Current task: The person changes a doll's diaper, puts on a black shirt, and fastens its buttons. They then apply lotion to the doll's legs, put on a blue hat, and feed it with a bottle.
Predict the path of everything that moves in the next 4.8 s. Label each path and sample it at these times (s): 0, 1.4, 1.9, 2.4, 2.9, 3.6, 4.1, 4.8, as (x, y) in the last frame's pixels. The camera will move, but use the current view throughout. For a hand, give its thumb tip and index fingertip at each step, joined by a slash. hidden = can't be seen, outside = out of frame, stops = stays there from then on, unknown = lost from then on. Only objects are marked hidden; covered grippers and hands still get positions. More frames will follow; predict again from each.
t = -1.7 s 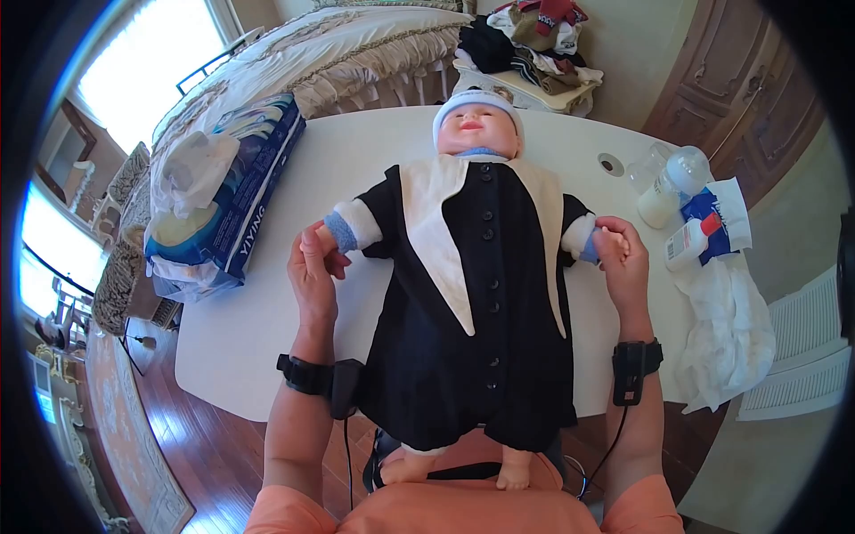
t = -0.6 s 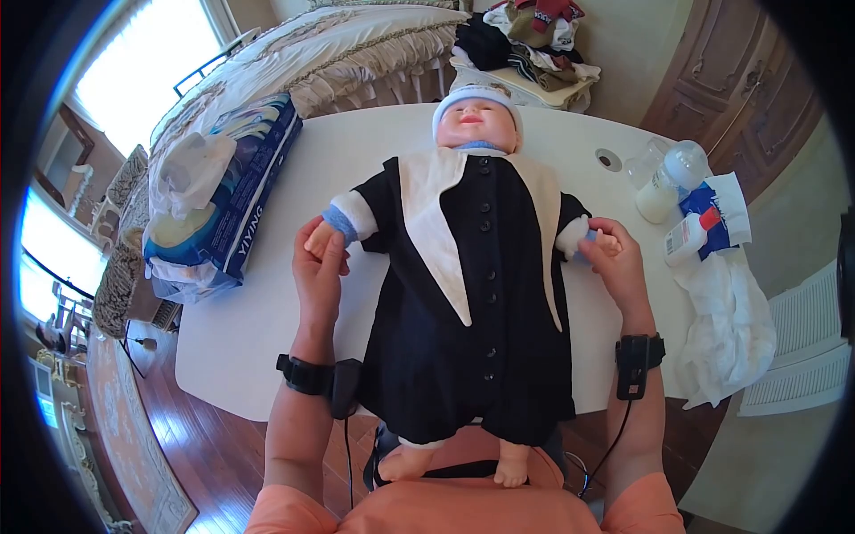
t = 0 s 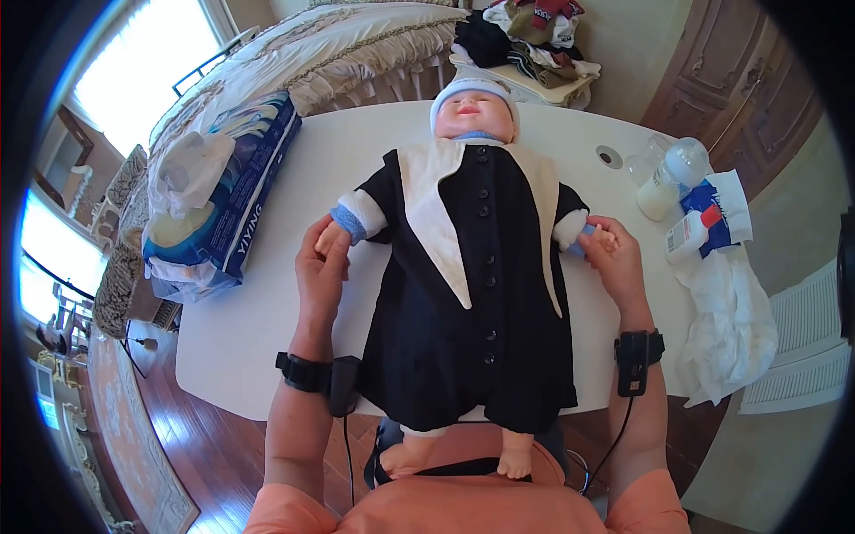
baby doll in black outfit and blue hat: (472, 251) (471, 280) (468, 301) (475, 307) (485, 309) (505, 293) (491, 272) (476, 271)
left hand: (339, 228)/(337, 218) (338, 402)/(367, 418) (428, 458)/(450, 461) (447, 453)/(463, 461) (480, 448)/(476, 474) (453, 486)/(461, 480) (366, 270)/(360, 226) (376, 345)/(376, 306)
right hand: (589, 228)/(586, 227) (590, 404)/(576, 415) (545, 434)/(514, 453) (517, 436)/(499, 443) (503, 434)/(494, 456) (594, 417)/(593, 418) (529, 398)/(540, 331) (602, 331)/(592, 286)

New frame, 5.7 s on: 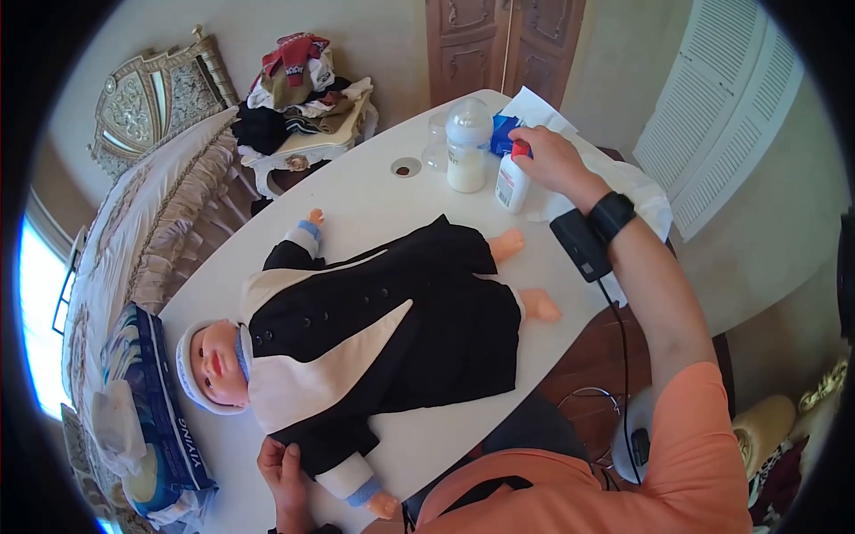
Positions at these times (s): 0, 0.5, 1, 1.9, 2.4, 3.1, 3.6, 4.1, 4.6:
baby doll in black outfit and blue hat: (363, 334) (362, 332) (358, 339) (336, 329) stops
baby bottle with milk: (466, 152) (466, 152) (464, 158) (453, 172) (461, 175) (464, 173) (462, 138) (420, 250) (378, 176)
clear dome bottle cap: (469, 119) (469, 119) (463, 120) (455, 144) (452, 100) (446, 128) stops
left hand: (292, 443)/(291, 449) (283, 447)/(281, 438) (283, 445)/(283, 436) (487, 174)/(449, 147) (485, 180)/(448, 149) (486, 180)/(449, 144) (511, 147)/(445, 95) (295, 454)/(268, 416) (217, 420)/(253, 389)
right hand: (521, 158)/(516, 138) (524, 146)/(520, 131) (472, 140)/(464, 104) (462, 159)/(460, 123) (457, 111)/(448, 80) (465, 99)/(461, 84) (519, 145)/(487, 152) (443, 260)/(368, 289) (384, 172)/(335, 208)

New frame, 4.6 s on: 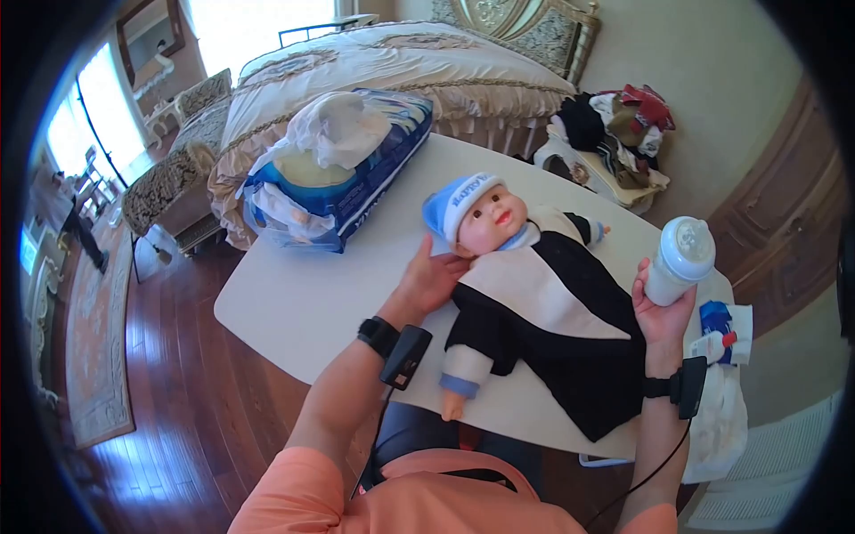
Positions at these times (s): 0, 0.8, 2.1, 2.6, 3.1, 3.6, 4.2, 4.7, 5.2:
baby doll in black outfit and blue hat: (545, 294) (531, 305) (514, 321) (513, 323) (510, 325) (511, 321) (508, 326) stops
baby bottle with milk: (677, 264) (631, 267) (582, 263) stops
left hand: (426, 232)/(467, 252) (473, 219)/(491, 212) (473, 247)/(478, 230) (467, 253)/(478, 244) (478, 250)/(491, 241) (486, 244)/(490, 245) (501, 255)/(496, 246) (442, 237)/(473, 232) (448, 234)/(476, 236)
right hand: (692, 270)/(657, 252) (656, 262)/(629, 254) (628, 253)/(603, 242) (630, 262)/(608, 243) (631, 265)/(621, 244) (634, 269)/(630, 243) stops

